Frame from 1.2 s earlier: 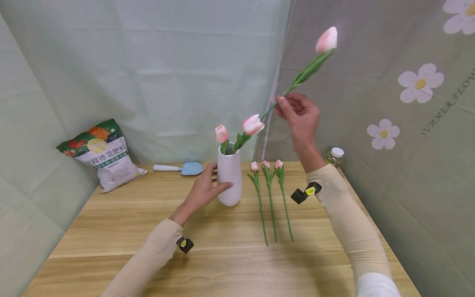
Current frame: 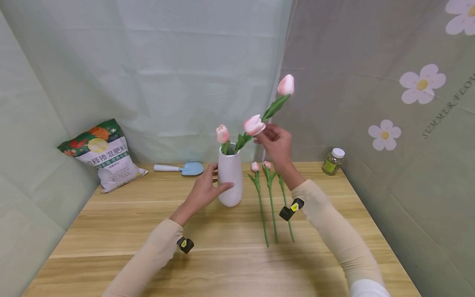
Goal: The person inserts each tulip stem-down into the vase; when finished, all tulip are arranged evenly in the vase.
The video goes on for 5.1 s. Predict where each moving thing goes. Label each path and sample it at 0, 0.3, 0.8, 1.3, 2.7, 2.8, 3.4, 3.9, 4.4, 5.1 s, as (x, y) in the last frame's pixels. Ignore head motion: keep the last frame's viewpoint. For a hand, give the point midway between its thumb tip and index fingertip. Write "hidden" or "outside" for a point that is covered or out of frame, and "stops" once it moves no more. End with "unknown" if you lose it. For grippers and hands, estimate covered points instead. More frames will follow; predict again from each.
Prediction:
pink tulip with green stem: (269, 113) (268, 117) (265, 118) (259, 116) (241, 130) stops
right hand: (248, 130) (245, 134) (239, 141) (234, 148) (239, 153) (244, 154) (271, 167) (280, 176) (280, 185) (277, 192)

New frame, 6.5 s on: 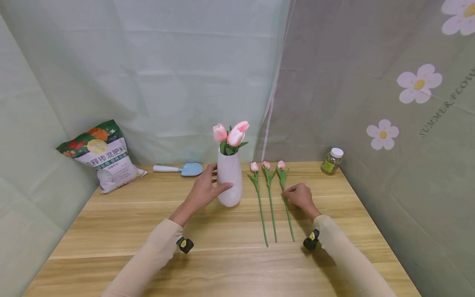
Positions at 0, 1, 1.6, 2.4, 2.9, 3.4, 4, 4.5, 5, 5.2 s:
pink tulip with green stem: (285, 198) (291, 183) (291, 171) (289, 160) (293, 149) (302, 134) (309, 115) (308, 106) (298, 105) (291, 106)
right hand: (276, 196) (284, 180) (284, 171) (283, 161) (285, 153) (290, 141) (290, 125) (286, 115) (279, 115) (272, 116)

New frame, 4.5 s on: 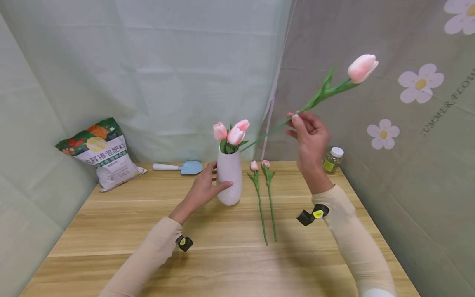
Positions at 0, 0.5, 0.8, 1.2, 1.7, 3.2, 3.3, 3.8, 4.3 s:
pink tulip with green stem: (310, 105) (301, 104) (292, 105) (289, 101) (275, 105) (255, 128) (254, 129) (249, 131) (248, 130)
right hand: (287, 114) (279, 114) (273, 115) (268, 113) (255, 121) (236, 143) (235, 143) (231, 148) (229, 149)

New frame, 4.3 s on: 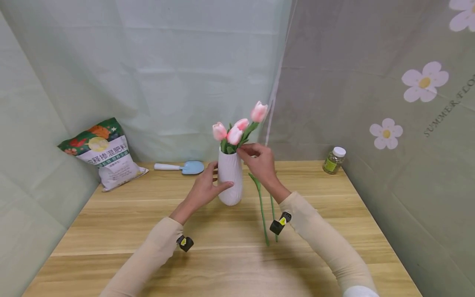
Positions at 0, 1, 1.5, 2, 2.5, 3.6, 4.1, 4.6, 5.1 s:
pink tulip with green stem: (272, 199) (272, 199) (272, 199) (272, 199) (272, 199) (272, 199) (273, 196) (278, 195) (280, 186)
right hand: (230, 149) (233, 153) (251, 161) (265, 173) (267, 183) (262, 192) (264, 193) (269, 192) (271, 182)

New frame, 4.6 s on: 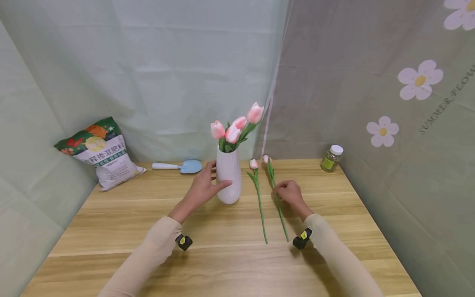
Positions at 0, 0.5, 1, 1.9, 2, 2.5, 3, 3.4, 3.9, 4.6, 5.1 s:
pink tulip with green stem: (276, 193) (278, 184) (282, 170) (289, 150) (291, 146) (300, 133) (307, 117) (311, 108) (304, 106) (297, 105) (293, 105)
right hand: (267, 190) (269, 181) (274, 171) (280, 156) (281, 154) (284, 143) (285, 130) (286, 119) (279, 117) (272, 117) (269, 117)

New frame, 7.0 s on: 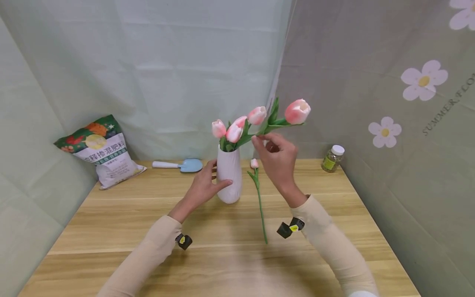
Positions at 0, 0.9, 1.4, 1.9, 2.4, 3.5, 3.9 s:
pink tulip with green stem: (269, 126) (254, 129) (245, 131) (246, 131) (243, 135) (239, 136) (239, 137)
right hand: (246, 138) (234, 143) (229, 147) stops

